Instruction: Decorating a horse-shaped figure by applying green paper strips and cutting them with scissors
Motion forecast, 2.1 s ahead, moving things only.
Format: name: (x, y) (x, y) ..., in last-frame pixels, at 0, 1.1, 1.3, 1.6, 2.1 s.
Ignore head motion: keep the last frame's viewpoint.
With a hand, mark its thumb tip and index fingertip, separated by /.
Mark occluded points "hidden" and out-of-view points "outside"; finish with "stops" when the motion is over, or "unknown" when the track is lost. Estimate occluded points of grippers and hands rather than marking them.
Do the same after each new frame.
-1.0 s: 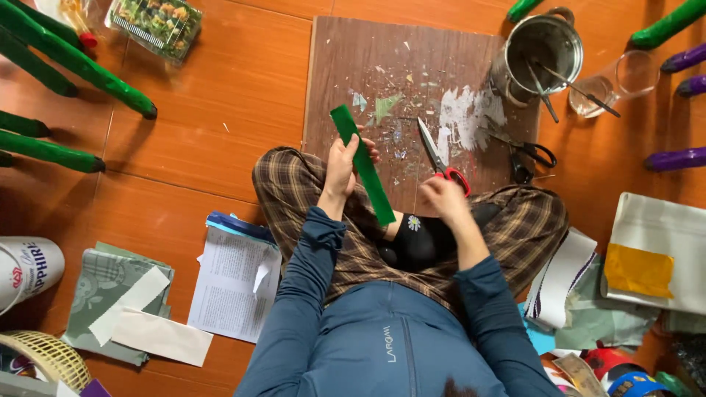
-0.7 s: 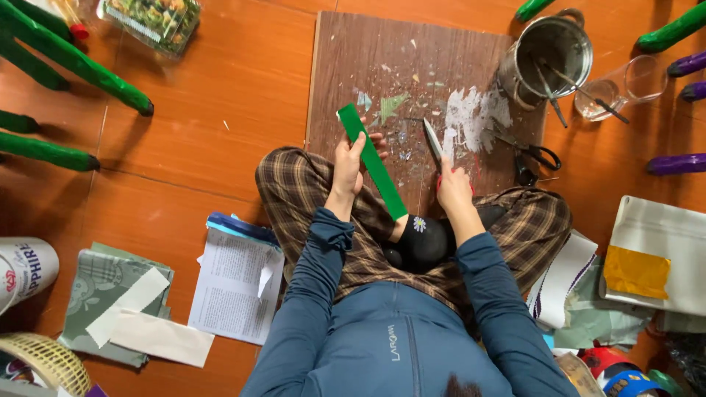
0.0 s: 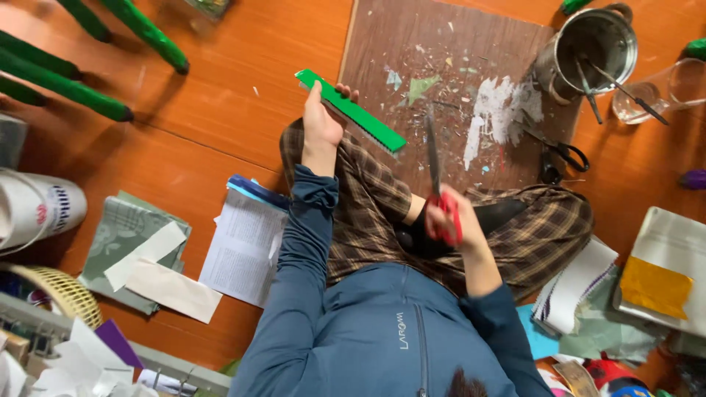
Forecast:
green paper strip: (351, 110) (361, 124) (361, 123) (378, 136) (395, 164)
red-handled scissors: (436, 193) (411, 210) (408, 212) (407, 213) (408, 227)
left hand: (316, 80)/(333, 84) (342, 83)/(353, 87) (337, 82)/(349, 96) (355, 93)/(363, 113) (385, 121)/(393, 139)
right hand: (425, 211)/(427, 203) (432, 214)/(394, 211) (421, 220)/(398, 221) (420, 217)/(395, 216) (416, 220)/(389, 197)

